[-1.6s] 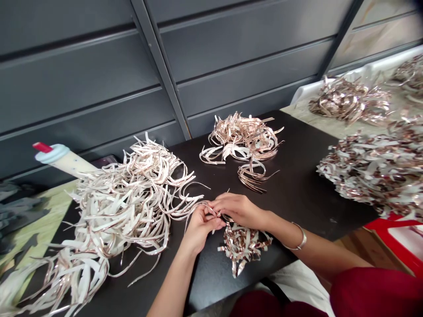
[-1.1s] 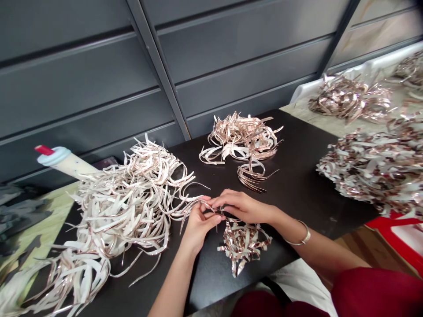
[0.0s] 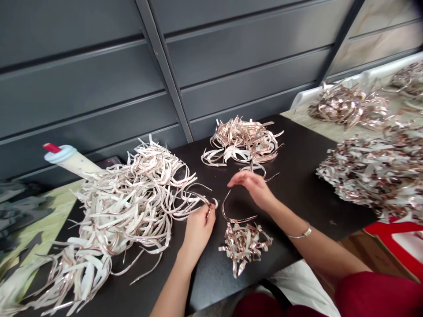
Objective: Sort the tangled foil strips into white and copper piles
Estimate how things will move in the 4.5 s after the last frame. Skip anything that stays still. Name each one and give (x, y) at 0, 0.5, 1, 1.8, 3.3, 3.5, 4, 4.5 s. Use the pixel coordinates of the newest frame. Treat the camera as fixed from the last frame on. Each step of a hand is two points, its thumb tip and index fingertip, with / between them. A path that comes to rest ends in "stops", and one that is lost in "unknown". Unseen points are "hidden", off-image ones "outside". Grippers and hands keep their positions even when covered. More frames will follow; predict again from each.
white and copper foil strip: (209, 203) (213, 194) (213, 210) (209, 205) (221, 220) (217, 233) (175, 194) hidden
left hand: (214, 210)/(218, 213) (224, 216)/(224, 229) (219, 215)/(221, 210) (218, 207)/(216, 200) (207, 223)/(216, 223) (210, 229)/(213, 231) (181, 199)/(182, 195) (224, 220)/(234, 219)
right hand: (244, 183)/(232, 184) (219, 211)/(223, 210) (221, 210)/(213, 208) (231, 213)/(213, 199) (240, 197)/(238, 194) (248, 187)/(250, 185) (229, 251)/(223, 254) (260, 223)/(248, 218)

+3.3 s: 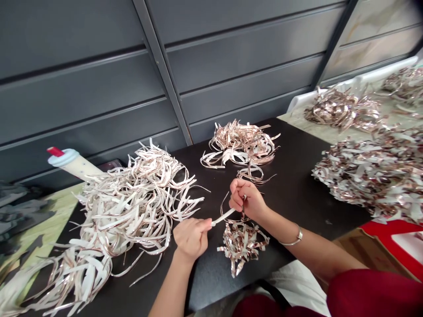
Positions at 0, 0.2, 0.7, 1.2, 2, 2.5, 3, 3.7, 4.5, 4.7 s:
white and copper foil strip: (218, 219) (215, 232) (174, 195) hidden hidden hidden hidden hidden hidden hidden
white and copper foil strip: (222, 212) (222, 212) (222, 212) (224, 222) (189, 206) (192, 204) (190, 207) (214, 238) (221, 238) (207, 235)
left hand: (205, 222)/(214, 223) (208, 228)/(211, 230) (180, 201)/(182, 197) (223, 221)/(232, 219) (195, 204)/(198, 212) (189, 197)/(195, 202) (215, 209)/(216, 215) (216, 212)/(222, 219) (221, 213)/(226, 220) (218, 210)/(223, 221)
right hand: (237, 198)/(235, 194) (245, 188)/(246, 186) (227, 250)/(222, 254) (256, 222)/(245, 218) (228, 185)/(222, 186) (222, 199)/(221, 200) (223, 209)/(218, 209) (220, 208)/(216, 211) (225, 207)/(224, 213) (225, 208)/(226, 211)

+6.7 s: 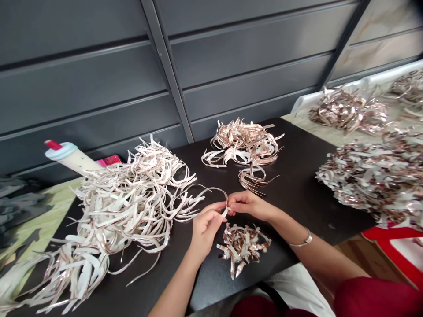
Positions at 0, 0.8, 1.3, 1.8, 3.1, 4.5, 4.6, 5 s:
white and copper foil strip: (219, 191) (214, 210) (210, 207) (210, 211) (218, 208) (213, 207) stops
left hand: (222, 215)/(226, 224) (225, 223)/(219, 206) (220, 217)/(211, 198) (217, 230)/(213, 211) (219, 217)/(218, 229) (218, 213)/(219, 206) (218, 212)/(217, 210) (207, 210)/(212, 209)
right hand: (230, 207)/(232, 214) (222, 217)/(214, 211) (225, 218)/(213, 206) (235, 204)/(229, 190) (246, 204)/(233, 197) (228, 202)/(225, 191) (228, 204)/(224, 193) (234, 201)/(230, 192)

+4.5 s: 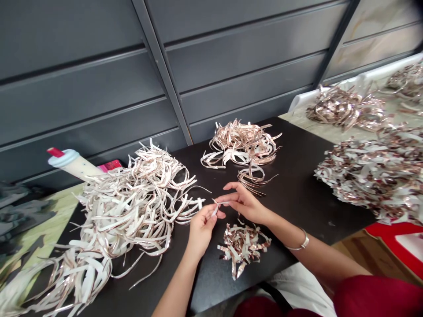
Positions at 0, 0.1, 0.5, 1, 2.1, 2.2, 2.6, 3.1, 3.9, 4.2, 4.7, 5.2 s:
white and copper foil strip: (213, 209) (212, 207) (211, 208) (198, 222) (191, 198) (188, 198) hidden hidden hidden hidden hidden hidden
white and copper foil strip: hidden hidden hidden hidden hidden hidden (242, 178) (214, 186) (208, 203) (195, 209) (198, 211) (186, 225)
curled white and copper foil strips: (251, 180) (251, 180) (251, 180) (251, 180) (251, 180) (251, 180) (244, 185) (228, 180) (229, 183) (232, 181) (238, 180) (238, 180)
left hand: (217, 214)/(219, 207) (217, 213)/(217, 211) (207, 211)/(211, 210) (213, 231)/(219, 234) (192, 204)/(194, 198) (187, 204)/(191, 199) (192, 203)/(193, 195) (215, 210)/(216, 204) (206, 205)/(208, 211) (191, 206)/(191, 213) (204, 215)/(204, 216) (207, 209)/(207, 203)
right hand: (227, 203)/(224, 192) (227, 205)/(223, 194) (232, 202)/(228, 193) (234, 208)/(230, 194) (236, 252)/(222, 234) (244, 204)/(237, 203) (249, 179)/(251, 184) (227, 195)/(229, 196) (225, 220)/(223, 212) (241, 194)/(243, 198) (227, 202)/(225, 205) (217, 209)/(220, 212)

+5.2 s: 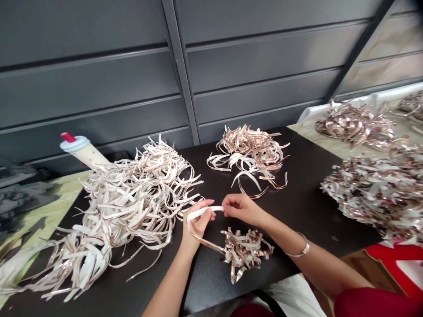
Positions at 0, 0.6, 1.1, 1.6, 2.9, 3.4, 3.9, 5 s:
white and copper foil strip: (190, 222) (194, 225) (212, 213) (203, 213) (224, 192) (221, 190) (218, 197) (214, 208)
left hand: (213, 208)/(213, 203) (206, 202)/(207, 202) (223, 223)/(223, 216) (220, 211)/(220, 217) (219, 211)/(223, 224) (222, 217)/(227, 226) (219, 219)/(226, 208) (224, 221)/(216, 202)
right hand: (223, 209)/(225, 213) (225, 236)/(227, 235) (234, 210)/(233, 212) (229, 211)/(228, 212) (234, 211)/(231, 214) (227, 211)/(231, 216) (226, 221)/(229, 223) (229, 218)/(216, 207)

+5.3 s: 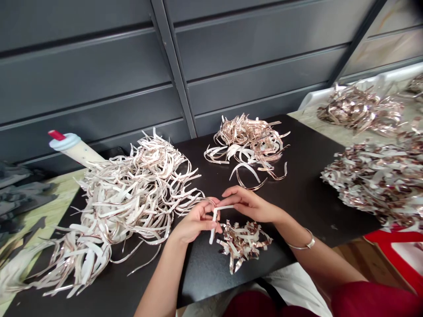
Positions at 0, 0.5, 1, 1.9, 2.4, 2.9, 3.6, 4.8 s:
white and copper foil strip: (215, 212) (210, 206) (218, 204) (222, 207) (212, 202) (216, 205) (226, 219) (201, 188)
left hand: (221, 225)/(219, 204) (217, 216)/(215, 203) (222, 214)/(223, 221) (220, 213)/(218, 224) (215, 209)/(221, 204) (215, 206)/(219, 217) (220, 218)/(219, 225) (222, 218)/(222, 222)
right hand: (233, 207)/(222, 197) (237, 201)/(236, 196) (264, 170)/(260, 174) (229, 201)/(229, 198) (223, 208)/(213, 203) (232, 208)/(223, 195) (247, 203)/(241, 192) (224, 219)/(228, 220)

